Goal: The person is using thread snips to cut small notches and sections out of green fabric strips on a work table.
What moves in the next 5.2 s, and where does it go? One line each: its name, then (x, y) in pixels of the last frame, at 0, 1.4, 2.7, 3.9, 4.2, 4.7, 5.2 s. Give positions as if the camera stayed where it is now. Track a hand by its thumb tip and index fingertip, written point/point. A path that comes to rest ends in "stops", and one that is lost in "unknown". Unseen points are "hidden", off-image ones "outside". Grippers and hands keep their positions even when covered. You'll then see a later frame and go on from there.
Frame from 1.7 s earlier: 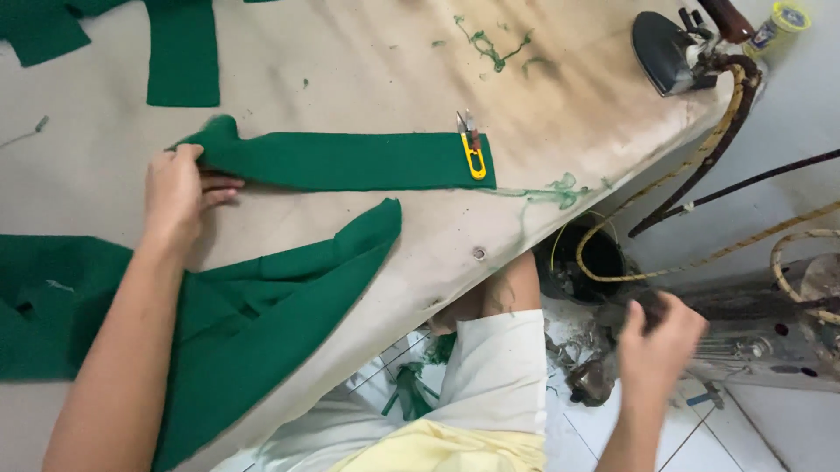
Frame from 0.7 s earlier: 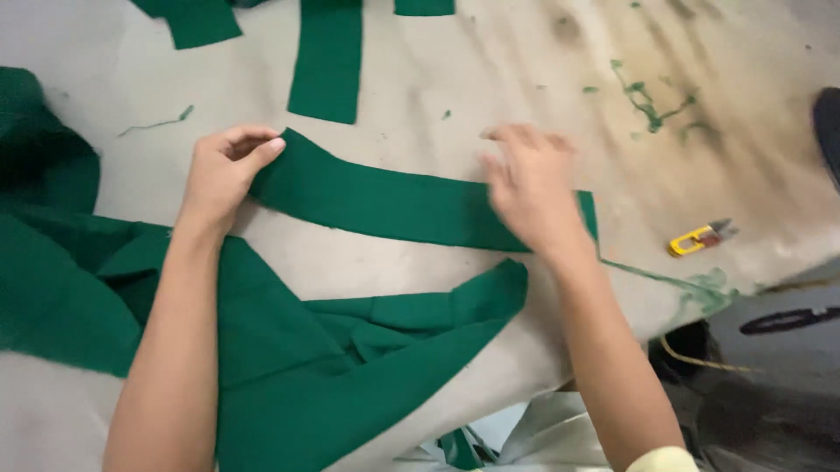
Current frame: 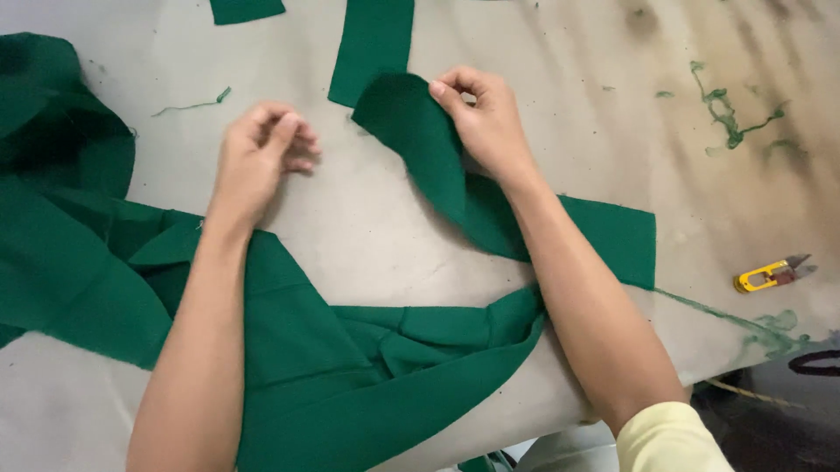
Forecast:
green fabric strip: (488, 210) (488, 212) (303, 140) (327, 144) (383, 165) (349, 35) hidden
large green fabric piece: (262, 328) (262, 328) (262, 328) (262, 328) (262, 328) (262, 328) (229, 275)
left hand: (295, 116)/(303, 124) (222, 85)/(242, 95) (149, 95)/(116, 101) (321, 121)/(309, 110) (344, 107)/(349, 98) (315, 135)/(327, 138) (340, 389)/(292, 359)
right hand: (430, 84)/(428, 104) (427, 79)/(419, 98) (404, 193)/(408, 151) (405, 142)/(400, 103) (375, 186)/(368, 143) (480, 24)/outside (554, 251)/(561, 227)

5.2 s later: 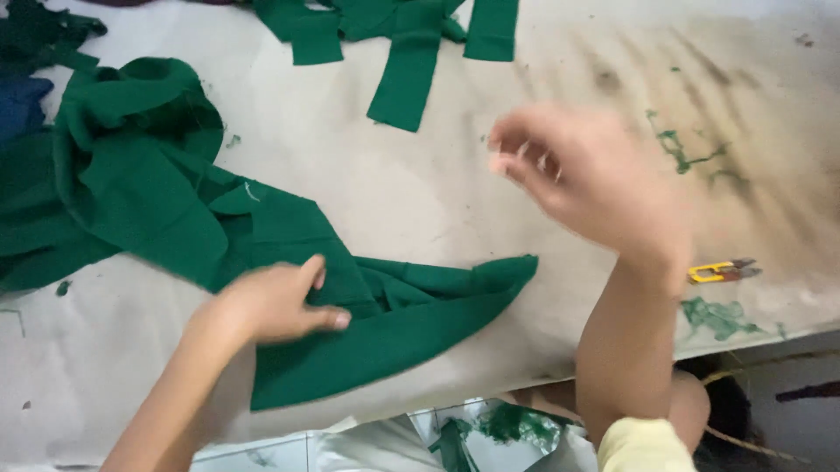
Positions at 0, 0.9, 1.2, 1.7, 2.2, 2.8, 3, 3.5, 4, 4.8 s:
large green fabric piece: (262, 256) (286, 274) (308, 283) (312, 287) (318, 293) stops
left hand: (344, 323)/(310, 299) (565, 300)/(543, 299) (538, 197)/(525, 228) (524, 229)/(539, 221) (531, 262)/(536, 253) (531, 268)/(536, 259) (531, 266)/(535, 257) (530, 267)/(535, 256) (528, 264)/(533, 253) (530, 236)/(524, 231)
right hand: (497, 169)/(502, 154) (541, 237)/(539, 212) (534, 253)/(537, 219) (544, 271)/(544, 236) (548, 252)/(545, 250) (571, 247)/(562, 250) (549, 254)/(545, 256) (605, 255)/(592, 260) (620, 228)/(619, 234) (554, 230)/(538, 241)

